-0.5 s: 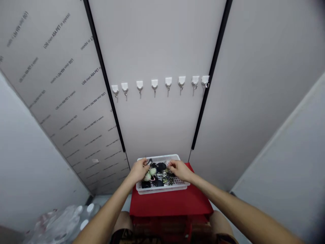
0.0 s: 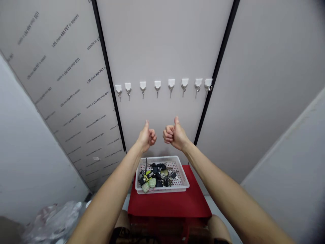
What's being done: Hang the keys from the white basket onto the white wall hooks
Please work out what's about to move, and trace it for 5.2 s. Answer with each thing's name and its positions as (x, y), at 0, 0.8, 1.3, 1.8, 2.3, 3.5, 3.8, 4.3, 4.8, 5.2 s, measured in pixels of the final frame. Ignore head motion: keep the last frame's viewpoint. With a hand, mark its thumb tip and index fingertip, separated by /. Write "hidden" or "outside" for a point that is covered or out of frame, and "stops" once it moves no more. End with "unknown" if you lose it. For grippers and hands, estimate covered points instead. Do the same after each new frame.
black keys with metal clasp: hidden hidden hidden (164, 161) (164, 157) (156, 148) (194, 117) (204, 107) (203, 110) (203, 110)
left hand: (147, 122)/(152, 138) (155, 126)/(160, 142) (156, 166)/(156, 168) (162, 166)/(164, 162) (159, 157)/(157, 154) (158, 131)/(157, 129) (191, 122)/(193, 115) (208, 114)/(208, 105) (171, 144)/(172, 141) (162, 175)/(164, 172)
right hand: (175, 119)/(172, 135) (171, 124)/(171, 140) (163, 169)/(160, 167) (164, 153)/(165, 155) (164, 149)/(166, 152) (160, 135)/(158, 137) (198, 101)/(196, 105) (209, 94)/(209, 96) (202, 126)/(197, 123) (170, 178)/(165, 176)

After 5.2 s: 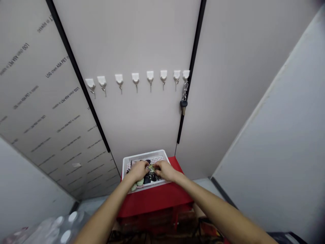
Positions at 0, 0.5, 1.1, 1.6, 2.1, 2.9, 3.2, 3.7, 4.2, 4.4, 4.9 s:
keys with olive fob: (151, 169) (153, 168) (157, 156) (159, 148) (164, 117) (176, 97) stops
black-headed key bunch: hidden hidden hidden hidden hidden hidden hidden (154, 165) (155, 165) (153, 162) (157, 149)
left hand: (148, 170)/(151, 167) (152, 170)/(154, 162) (164, 154)/(160, 155) (155, 145)/(153, 144) (165, 122)/(165, 119) (165, 115)/(167, 108) (146, 162)/(149, 157) (143, 173)/(146, 168) (150, 165)/(153, 166) (149, 161)/(150, 164) (156, 145)/(154, 147)
right hand: (157, 172)/(152, 171) (157, 170)/(156, 166) (157, 167)/(155, 162) (167, 147)/(165, 148) (169, 106)/(168, 107) (181, 92)/(179, 86) (154, 166)/(150, 163) (151, 167)/(151, 170) (153, 168)/(153, 170) (158, 163)/(154, 159) (157, 141)/(156, 145)

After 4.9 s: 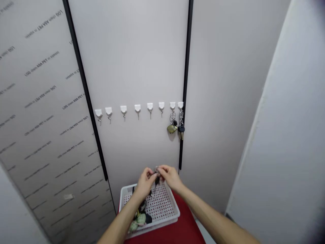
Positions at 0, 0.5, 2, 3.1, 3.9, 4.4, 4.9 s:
keychain with lime tag and black strap: (138, 219) (138, 219) (138, 219) (138, 219) (137, 218) (135, 199) (147, 181)
black-headed key bunch: (157, 178) (162, 120) stops
black-headed key bunch: hidden hidden (147, 190) (150, 121) stops
left hand: (156, 174)/(154, 176) (162, 124)/(161, 120) (144, 195)/(146, 184) (146, 128)/(146, 121) (133, 210)/(136, 204) (131, 193)/(132, 189) (142, 162)/(143, 167)
right hand: (157, 170)/(156, 174) (165, 115)/(164, 116) (149, 184)/(147, 188) (154, 115)/(150, 115) (136, 209)/(136, 211) (141, 192)/(142, 193) (142, 159)/(142, 156)

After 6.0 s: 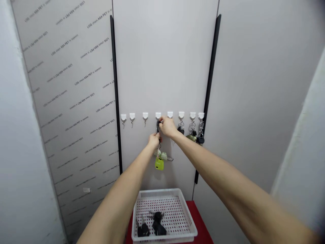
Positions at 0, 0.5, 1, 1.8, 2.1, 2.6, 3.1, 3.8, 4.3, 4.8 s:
black-headed key bunch: (159, 229) (159, 229) (157, 222) (161, 215) (161, 216) (159, 213) (146, 149) (145, 131) stops
black-headed key bunch: (157, 216) (157, 216) (157, 216) (157, 216) (157, 216) (157, 216) (157, 216) (157, 216) (157, 215) (157, 209)
left hand: (160, 133)/(162, 138) (151, 150)/(152, 148) (152, 231)/(155, 225) (158, 226)/(159, 225) (157, 217)/(160, 218) (156, 205)/(158, 204) (143, 148)/(143, 148) (139, 154)/(140, 146) (148, 222)/(152, 221) (155, 211)/(157, 196)
right hand: (161, 124)/(159, 121) (165, 141)/(161, 137) (162, 234)/(157, 219) (165, 211)/(164, 209) (166, 211)/(166, 210) (163, 206)/(159, 202) (147, 144)/(147, 146) (149, 139)/(147, 135) (159, 221)/(157, 214) (160, 205)/(153, 205)

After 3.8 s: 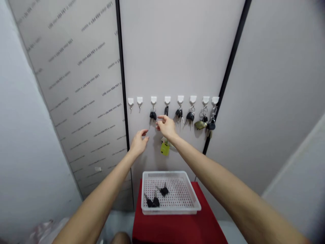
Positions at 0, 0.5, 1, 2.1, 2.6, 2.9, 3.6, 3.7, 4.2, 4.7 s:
black-headed key bunch: (164, 191) (164, 191) (165, 186) (140, 112) stops
large black-headed key bunch: (153, 201) (153, 201) (153, 201) (153, 201) (155, 202) (156, 201) (155, 185) (152, 183) (149, 171) (136, 125)
left hand: (147, 138)/(149, 131) (156, 196)/(160, 196) (163, 188)/(164, 176) unknown
right hand: (158, 124)/(156, 119) (166, 196)/(164, 190) (168, 183)/(161, 183) (143, 108)/(139, 107) (156, 205)/(155, 201) (159, 205)/(155, 200) (159, 184)/(155, 185) (156, 181)/(154, 181) (154, 167)/(154, 170) (136, 121)/(135, 122)

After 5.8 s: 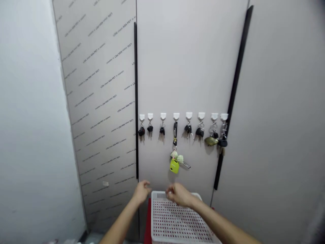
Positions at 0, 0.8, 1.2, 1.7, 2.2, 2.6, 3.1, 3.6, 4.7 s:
keychain with lime tag and black strap: (175, 155) (175, 155) (175, 155) (175, 155) (175, 155) (175, 155) (175, 155) (175, 155) (179, 143)
black-headed key bunch: (188, 129) (188, 129) (188, 129) (188, 129) (188, 129) (188, 129) (188, 129) (188, 129) (187, 123)
black-headed key bunch: (162, 131) (162, 131) (162, 131) (163, 121) (152, 126) (155, 120) (156, 121) (159, 120) hidden
black-headed key bunch: (150, 129) (150, 129) (150, 129) (150, 129) (150, 129) (150, 127) (149, 126) (146, 118) hidden
large black-headed key bunch: (142, 132) (142, 132) (141, 132) (143, 129) (139, 121) (151, 131) (150, 136) (145, 126) hidden
left hand: (149, 188)/(151, 183) (201, 142)/(181, 117) (149, 138)/(142, 131) (145, 129)/(143, 126) (138, 120)/(137, 116) (152, 129)/(152, 126) (151, 129)/(149, 129) (150, 125)/(149, 125) (178, 123)/(180, 126)
right hand: (170, 195)/(166, 195) (208, 143)/(220, 120) (182, 148)/(178, 142) (165, 121)/(164, 122) (150, 128)/(150, 126) (152, 120)/(151, 122) (156, 119)/(152, 120) (161, 119)/(156, 119) (193, 124)/(191, 124)

